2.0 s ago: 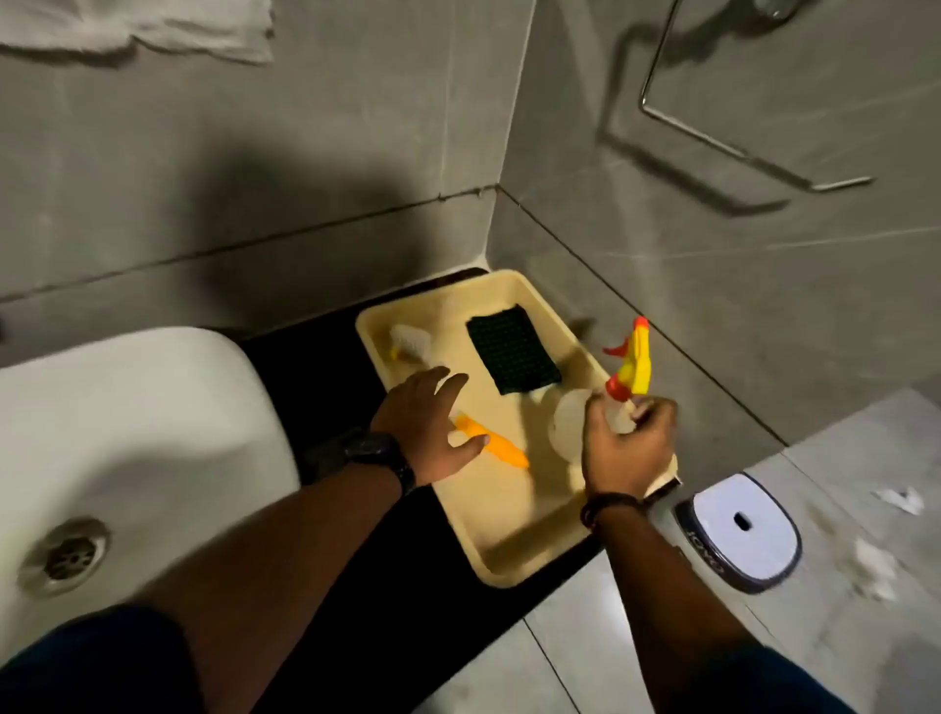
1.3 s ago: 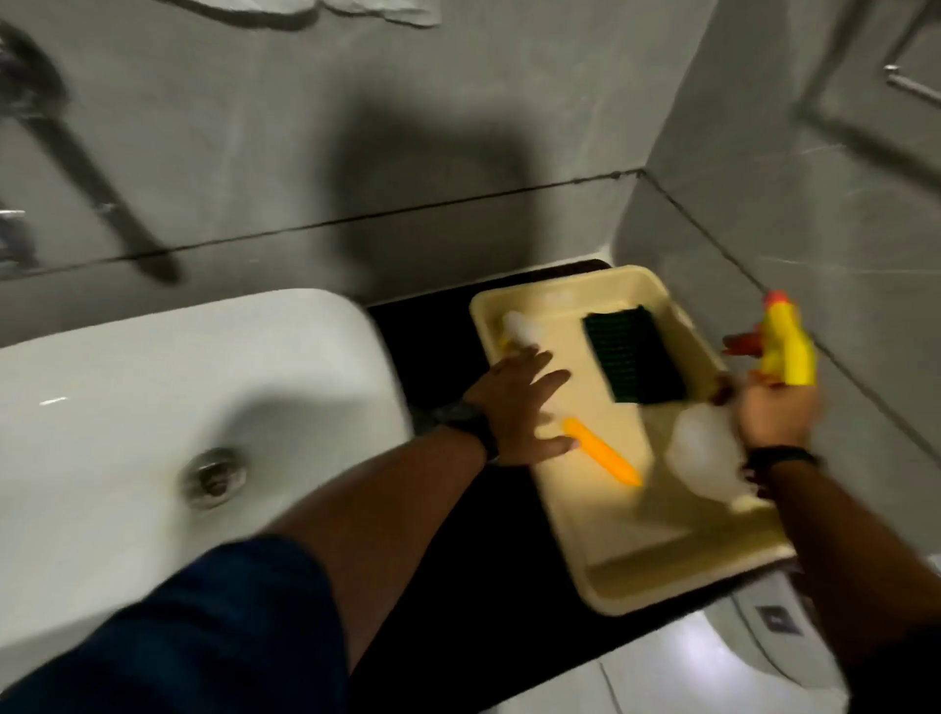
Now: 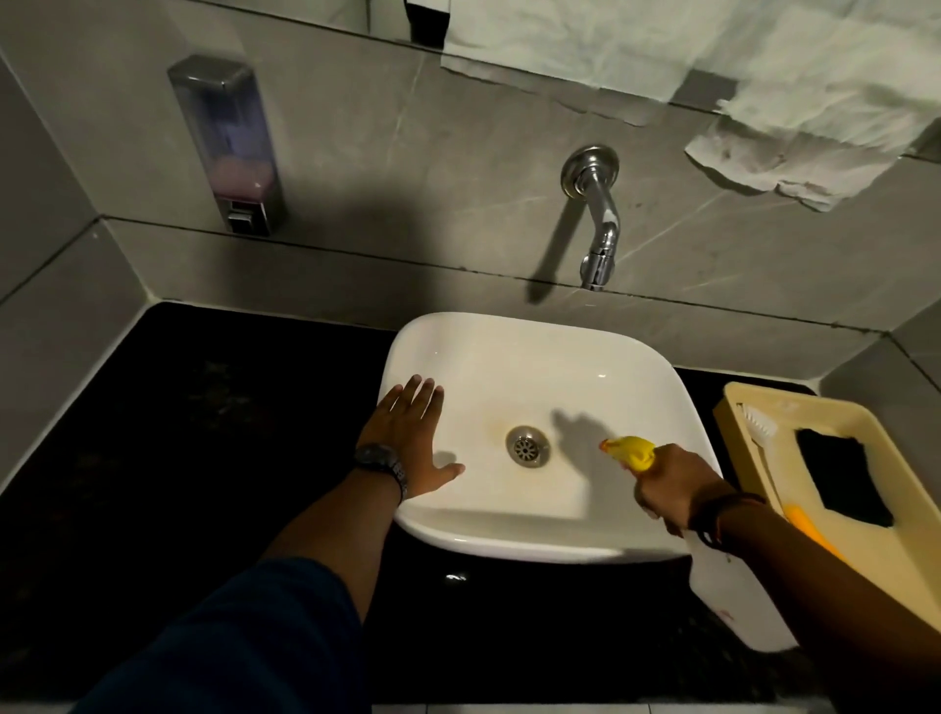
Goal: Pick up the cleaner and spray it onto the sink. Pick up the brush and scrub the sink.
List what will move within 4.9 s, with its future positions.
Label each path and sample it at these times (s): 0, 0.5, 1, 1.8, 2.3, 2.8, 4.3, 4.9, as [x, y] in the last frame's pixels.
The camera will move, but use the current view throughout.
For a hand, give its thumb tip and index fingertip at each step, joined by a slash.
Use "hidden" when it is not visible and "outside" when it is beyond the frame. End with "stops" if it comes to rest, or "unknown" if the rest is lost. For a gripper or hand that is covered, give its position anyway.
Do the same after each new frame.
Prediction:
spray bottle with yellow and red trigger: [703, 542] [652, 507] [711, 497] [931, 561] [912, 565] [919, 559] stops
white scrub brush with orange handle: [781, 495] [781, 495] [781, 495] [781, 495] [781, 495] [812, 479] [565, 449] [616, 437]
left hand: [464, 461]/[439, 380] [466, 460]/[443, 381] [472, 459]/[447, 393] [836, 523]/[813, 460] [807, 522]/[789, 468] [789, 468]/[776, 438] [436, 423]/[422, 365] [433, 423]/[421, 366]
right hand: [652, 494]/[632, 489] [601, 447]/[596, 452] [676, 442]/[656, 434] outside [931, 535]/outside [815, 501]/[818, 507] [577, 456]/[612, 477] [615, 450]/[646, 467]

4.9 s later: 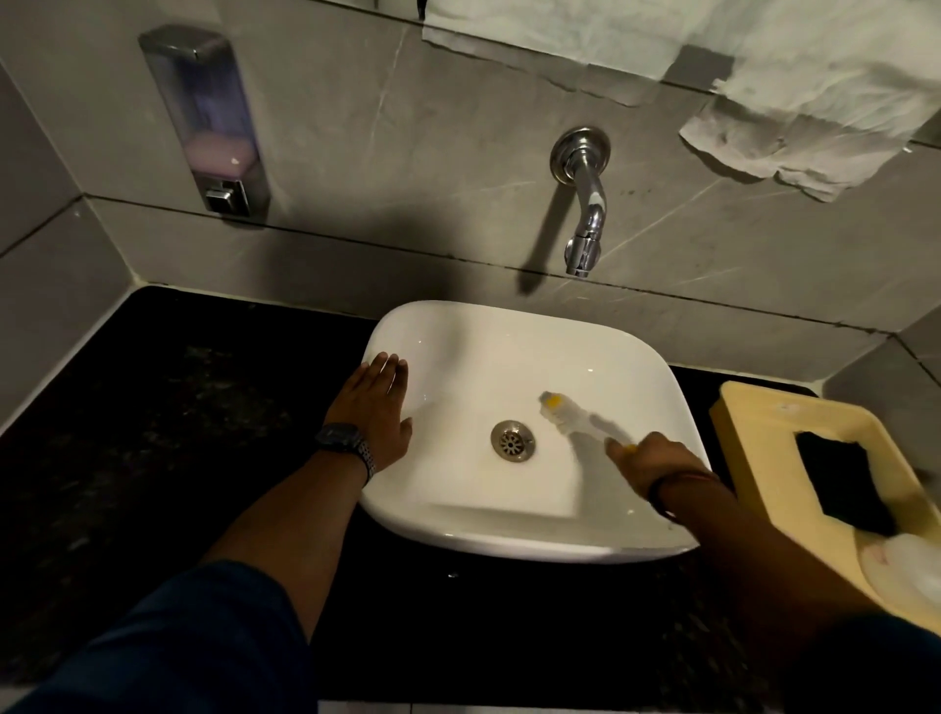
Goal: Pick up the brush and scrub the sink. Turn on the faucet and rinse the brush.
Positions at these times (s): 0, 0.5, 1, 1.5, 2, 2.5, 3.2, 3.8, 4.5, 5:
white scrub brush with orange handle: [603, 433] [491, 455] [537, 475] [515, 445] [565, 502] [526, 435] [547, 407] [629, 374] [646, 341] [642, 334]
left hand: [413, 412]/[402, 353] [413, 412]/[403, 353] [412, 412]/[405, 354] [411, 410]/[405, 352] [409, 413]/[405, 356] [408, 412]/[407, 356] [559, 249]/[572, 269] [568, 228]/[585, 243] [601, 252]/[588, 246] [605, 252]/[589, 244]
right hand: [601, 446]/[634, 465] [509, 461]/[529, 459] [569, 461]/[606, 473] [523, 446]/[549, 460] [581, 484]/[632, 515] [539, 444]/[563, 447] [569, 407]/[622, 435] [653, 371]/[708, 410] [677, 332]/[727, 369] [665, 343]/[703, 370]

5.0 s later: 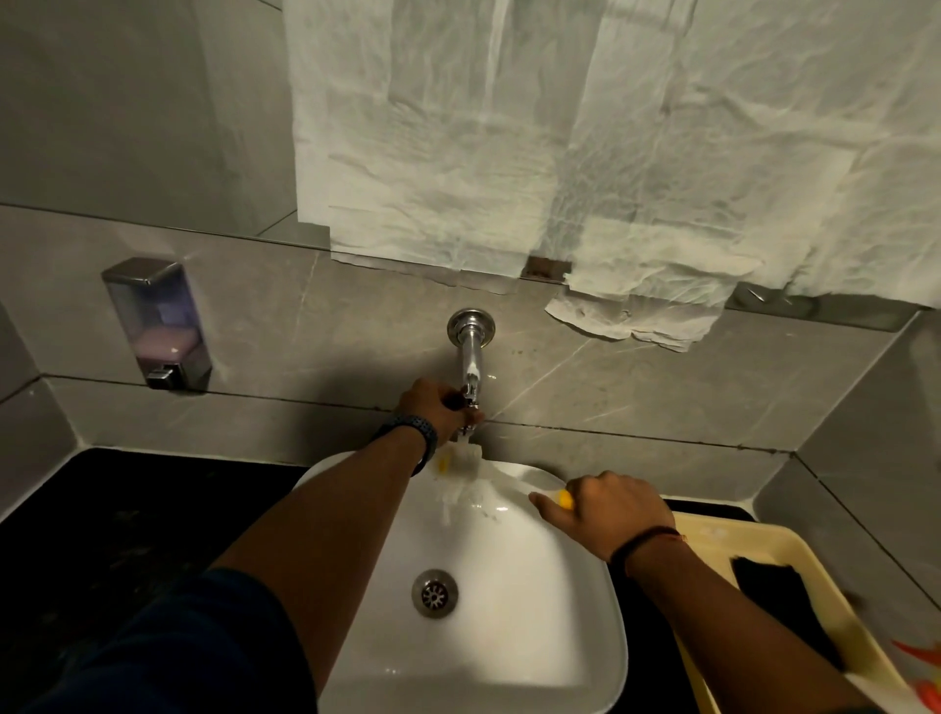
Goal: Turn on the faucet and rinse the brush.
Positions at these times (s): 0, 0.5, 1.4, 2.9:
white scrub brush with orange handle: [520, 486] [537, 482] [557, 513] [731, 629]
small chrome faucet knob: [465, 402] [466, 394] hidden [449, 412]
left hand: [483, 414]/[473, 405] [486, 412]/[456, 367] [482, 400]/[478, 348] [716, 615]/[705, 570]
right hand: [533, 497]/[579, 517] [550, 489]/[596, 532] [576, 518]/[629, 545] [744, 662]/[758, 666]

